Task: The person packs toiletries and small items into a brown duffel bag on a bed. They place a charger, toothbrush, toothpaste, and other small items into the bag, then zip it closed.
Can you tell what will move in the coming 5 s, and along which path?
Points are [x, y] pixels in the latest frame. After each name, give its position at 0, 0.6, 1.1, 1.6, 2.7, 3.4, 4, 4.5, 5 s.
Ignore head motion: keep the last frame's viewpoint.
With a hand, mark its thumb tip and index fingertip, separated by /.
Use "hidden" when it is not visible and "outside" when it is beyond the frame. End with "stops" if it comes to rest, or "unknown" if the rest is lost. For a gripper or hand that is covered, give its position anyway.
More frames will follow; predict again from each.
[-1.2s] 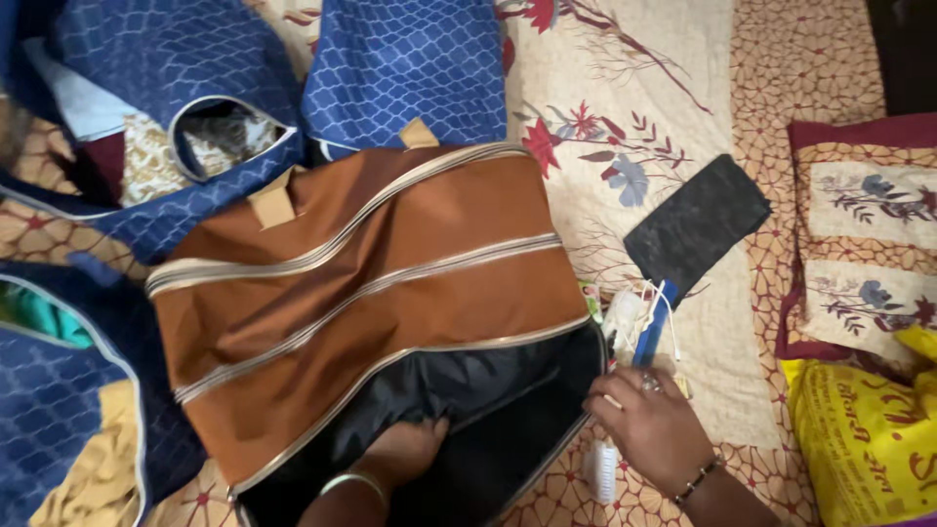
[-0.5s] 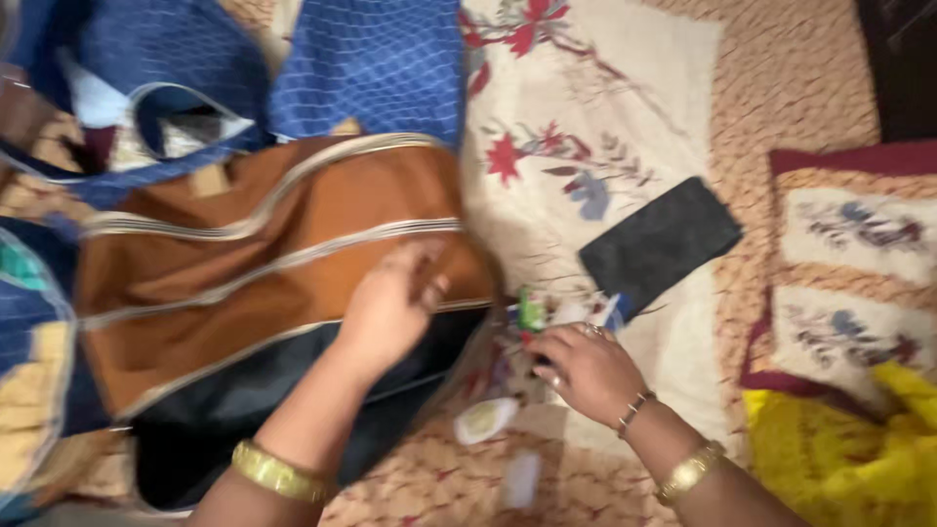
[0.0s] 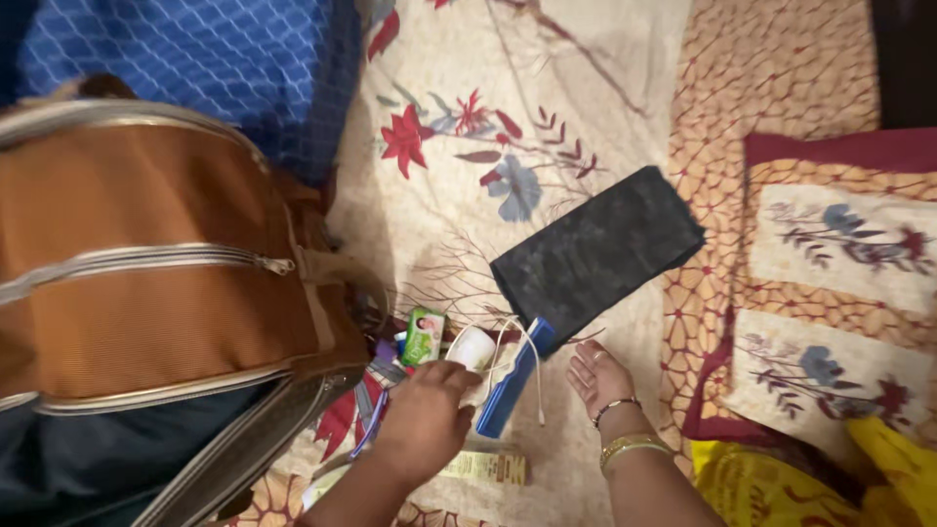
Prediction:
brown duffel bag: [154, 307] [154, 307] [154, 307] [207, 312] [241, 322] [258, 338] [252, 347] [277, 323] [267, 297]
flat black base panel: [600, 256] [627, 249] [229, 497] outside outside [190, 524] [203, 508] outside hidden
left hand: [469, 414]/[476, 385] [453, 486]/[459, 451] outside/[146, 326] outside [152, 517]/[165, 503] [243, 511]/[256, 490] [236, 523]/[241, 479] [122, 431]/[126, 416] outside
right hand: [596, 354]/[587, 343] [628, 297]/[624, 296] [451, 463]/[437, 408] outside outside outside outside outside [145, 420]/[151, 396]

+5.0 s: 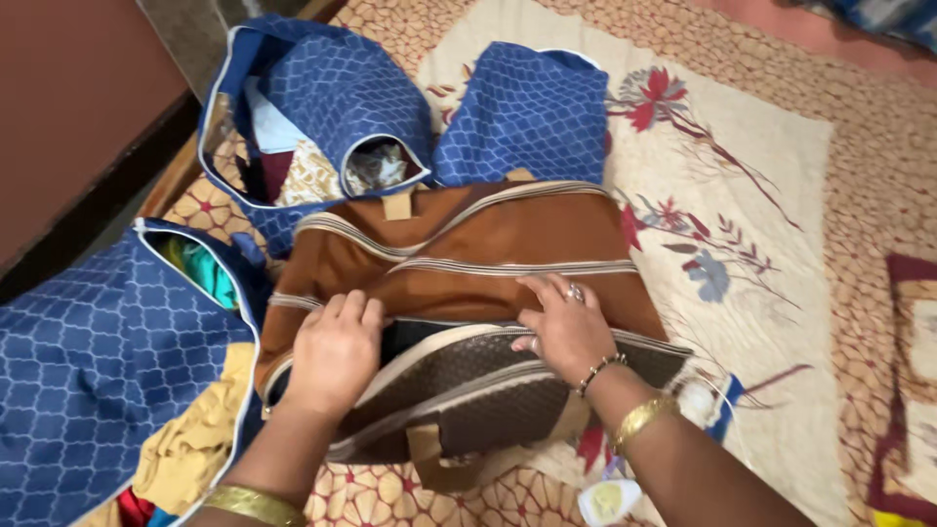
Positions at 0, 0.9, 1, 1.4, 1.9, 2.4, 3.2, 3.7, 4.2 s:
brown duffel bag: [461, 315] [460, 299] [461, 299] [440, 321] [406, 319] [423, 321] [452, 314] [489, 250] [478, 250]
left hand: [377, 323]/[367, 322] [443, 425]/[470, 341] [436, 414]/[462, 332] [466, 435]/[473, 396] [451, 405]/[457, 368] [458, 386]/[463, 352] [482, 396]/[497, 367] [482, 367]/[490, 351] [485, 384]/[484, 375]
right hand: [526, 347]/[534, 332] [506, 377]/[498, 350] [506, 427]/[486, 391] [494, 413]/[488, 368] [483, 381]/[488, 341] [502, 360]/[506, 320] [573, 379]/[585, 344] [670, 308]/[680, 291] [667, 336]/[663, 335]

